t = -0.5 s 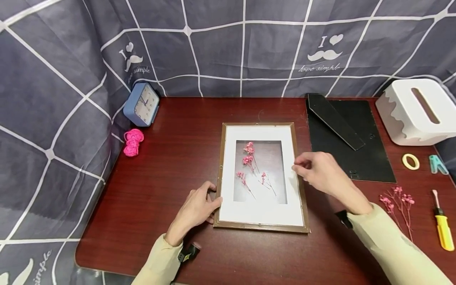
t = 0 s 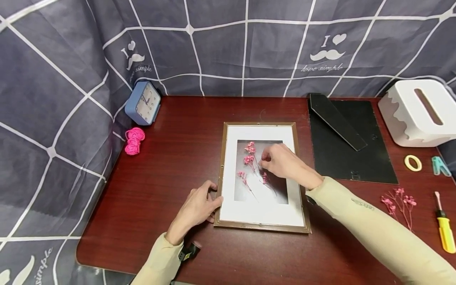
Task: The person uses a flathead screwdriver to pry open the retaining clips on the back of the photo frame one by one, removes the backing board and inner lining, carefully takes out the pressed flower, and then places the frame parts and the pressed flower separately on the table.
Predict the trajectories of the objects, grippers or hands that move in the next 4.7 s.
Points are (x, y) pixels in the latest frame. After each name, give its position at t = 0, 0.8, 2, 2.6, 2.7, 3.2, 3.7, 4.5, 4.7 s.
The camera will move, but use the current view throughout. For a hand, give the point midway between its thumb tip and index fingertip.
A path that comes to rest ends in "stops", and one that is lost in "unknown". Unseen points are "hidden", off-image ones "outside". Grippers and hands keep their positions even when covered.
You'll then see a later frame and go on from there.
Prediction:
pale pink flower sprig: (252, 150) (250, 149) (296, 158) (341, 178) (347, 182) (370, 192) (375, 192) (371, 193) (371, 193)
right hand: (264, 164) (261, 163) (306, 180) (348, 201) (354, 205) (376, 214) (382, 215) (365, 197) (342, 187)

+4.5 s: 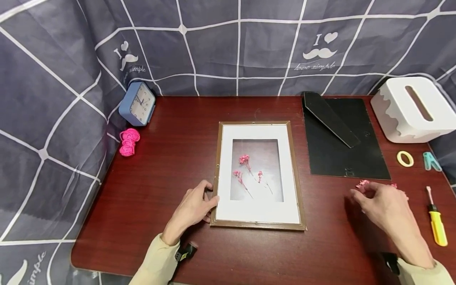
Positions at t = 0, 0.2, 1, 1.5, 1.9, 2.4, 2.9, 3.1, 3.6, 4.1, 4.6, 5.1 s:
round-headed deep pink flower sprig: (245, 162) (245, 162) (245, 162) (244, 161) (241, 160) (247, 158) (279, 159) (297, 163) (341, 183) (351, 188) stops
right hand: (359, 193) (336, 183) (261, 175) (255, 173) (250, 171) (257, 171) (288, 176) (305, 181) (346, 199) (356, 205) stops

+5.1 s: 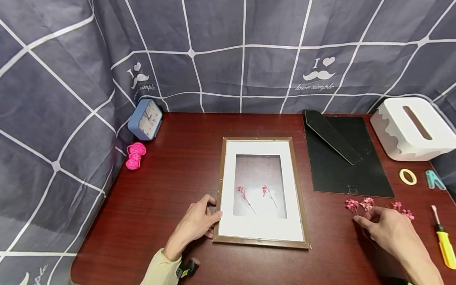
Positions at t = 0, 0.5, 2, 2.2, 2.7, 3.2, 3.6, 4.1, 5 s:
slender pink flower sprig: (242, 192) (242, 192) (242, 192) (242, 192) (241, 193) (240, 193) (245, 189) (266, 191) (334, 202)
right hand: (363, 222) (333, 205) (255, 205) (255, 206) (254, 208) (257, 207) (259, 205) (278, 208) (341, 221)

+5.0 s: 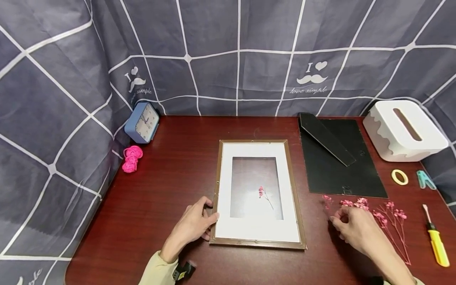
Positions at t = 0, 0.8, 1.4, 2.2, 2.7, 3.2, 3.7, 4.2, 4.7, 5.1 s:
right hand: (335, 221) (339, 220) (322, 210) (273, 208) (273, 208) (276, 208) (273, 206) (273, 206) (266, 206) (268, 204)

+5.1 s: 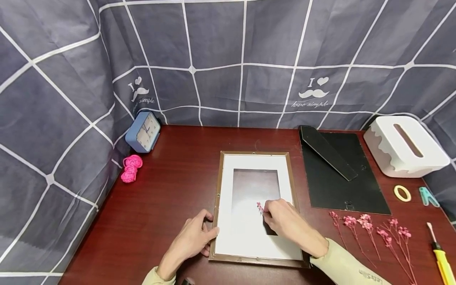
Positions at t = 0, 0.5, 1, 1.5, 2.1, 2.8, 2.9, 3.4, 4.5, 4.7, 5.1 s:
tiny pink flower sprig: (260, 207) (263, 206) (280, 206) (306, 212) (326, 219) (324, 220) stops
right hand: (269, 217) (271, 216) (287, 217) (311, 223) (333, 230) (333, 229) (333, 230) (332, 230) (302, 240) stops

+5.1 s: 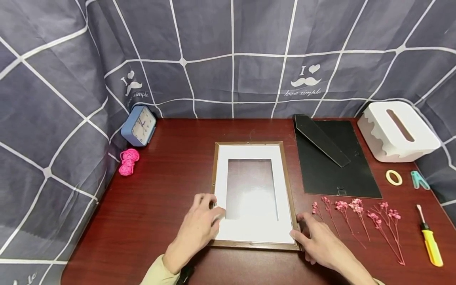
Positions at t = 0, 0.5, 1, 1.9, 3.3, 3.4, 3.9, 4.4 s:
left hand: (223, 216) (228, 222) (232, 217) (229, 223) (227, 208) (223, 205) (221, 228) (212, 228)

